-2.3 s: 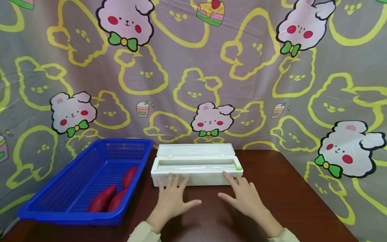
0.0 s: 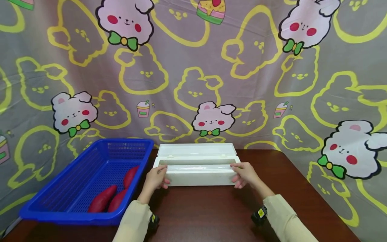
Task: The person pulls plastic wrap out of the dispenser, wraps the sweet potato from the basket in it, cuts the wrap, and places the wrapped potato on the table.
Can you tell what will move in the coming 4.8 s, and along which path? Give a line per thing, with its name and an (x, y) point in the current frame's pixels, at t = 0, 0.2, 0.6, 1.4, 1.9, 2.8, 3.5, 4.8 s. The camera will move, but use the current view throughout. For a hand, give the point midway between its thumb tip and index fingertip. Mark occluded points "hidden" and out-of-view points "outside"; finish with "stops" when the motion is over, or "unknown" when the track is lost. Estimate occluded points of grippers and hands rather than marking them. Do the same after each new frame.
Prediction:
clear plastic wrap sheet: (198, 167) (198, 167) (199, 166) (199, 164) (199, 163) (199, 161) (199, 159) (199, 153)
left hand: (166, 168) (167, 170) (166, 169) (168, 164) (168, 160) (166, 156) (165, 152) (164, 142)
right hand: (232, 168) (232, 169) (232, 167) (231, 160) (231, 157) (232, 153) (234, 149) (235, 140)

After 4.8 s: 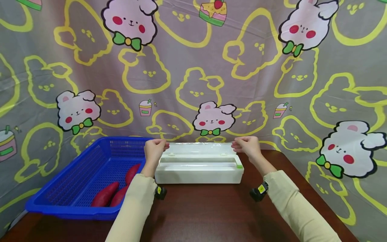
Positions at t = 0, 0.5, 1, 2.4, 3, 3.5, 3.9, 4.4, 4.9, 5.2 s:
clear plastic wrap sheet: (200, 151) (200, 149) (201, 148) (201, 141) (201, 139) (202, 138) (202, 139) (203, 150) (204, 170) (204, 186)
left hand: (166, 140) (166, 137) (166, 134) (165, 126) (166, 122) (165, 120) (164, 121) (160, 136) (158, 166) (159, 191)
right hand: (235, 139) (235, 137) (235, 135) (239, 127) (240, 124) (242, 122) (244, 123) (248, 138) (256, 175) (258, 202)

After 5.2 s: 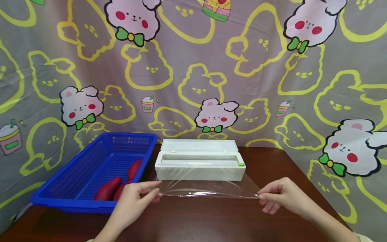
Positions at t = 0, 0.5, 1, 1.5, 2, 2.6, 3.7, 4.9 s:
clear plastic wrap sheet: (206, 183) (203, 200) stops
left hand: (161, 187) (161, 214) (164, 220) (165, 221) (163, 221) (161, 216) (139, 138) (134, 151)
right hand: (260, 199) (248, 219) (243, 222) stops

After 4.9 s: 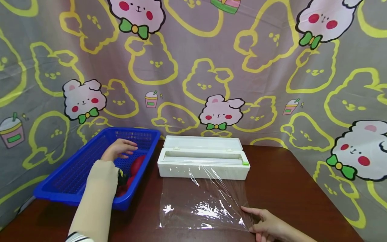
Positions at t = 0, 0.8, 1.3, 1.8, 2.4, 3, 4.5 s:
red sweet potato: (137, 165) (137, 165) (137, 163) (136, 153) (145, 144) (170, 144) (206, 205)
left hand: (137, 147) (139, 161) (136, 159) (135, 150) (143, 139) (165, 141) (204, 202)

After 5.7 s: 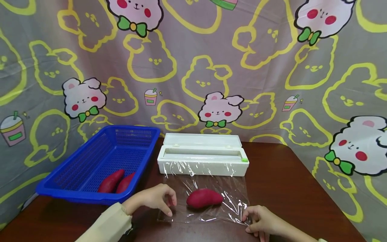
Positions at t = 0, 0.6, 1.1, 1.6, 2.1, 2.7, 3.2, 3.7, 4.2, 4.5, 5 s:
red sweet potato: (204, 198) (204, 198) (204, 198) (204, 198) (205, 198) (205, 192) (205, 185) (205, 182) (206, 178) (206, 171) (205, 171)
clear plastic wrap sheet: (204, 193) (205, 193) (205, 195) (205, 190) (205, 189) (205, 184) (205, 182) (205, 179) (206, 175) (207, 170) (205, 170)
left hand: (172, 212) (162, 224) (165, 219) (165, 216) (168, 209) (169, 194) (177, 189) (180, 186) (181, 181) (182, 171) (182, 163)
right hand: (245, 229) (246, 227) (245, 225) (244, 215) (247, 209) (248, 202) (240, 196) (237, 187) (238, 180) (238, 170) (227, 174)

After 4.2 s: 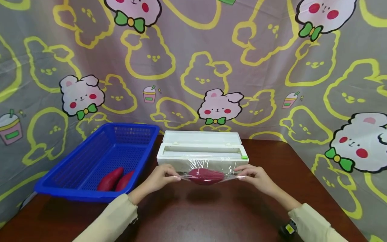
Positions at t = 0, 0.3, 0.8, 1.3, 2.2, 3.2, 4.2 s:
red sweet potato: (206, 176) (206, 169) (204, 169) (204, 166) (201, 171) (202, 177) (205, 179)
clear plastic wrap sheet: (206, 173) (206, 168) (205, 168) (204, 166) (202, 170) (203, 175) (213, 177)
left hand: (180, 179) (182, 169) (181, 161) (184, 159) (190, 170) (186, 183) (209, 169)
right hand: (238, 178) (237, 168) (227, 172) (223, 167) (217, 170) (217, 178) (238, 158)

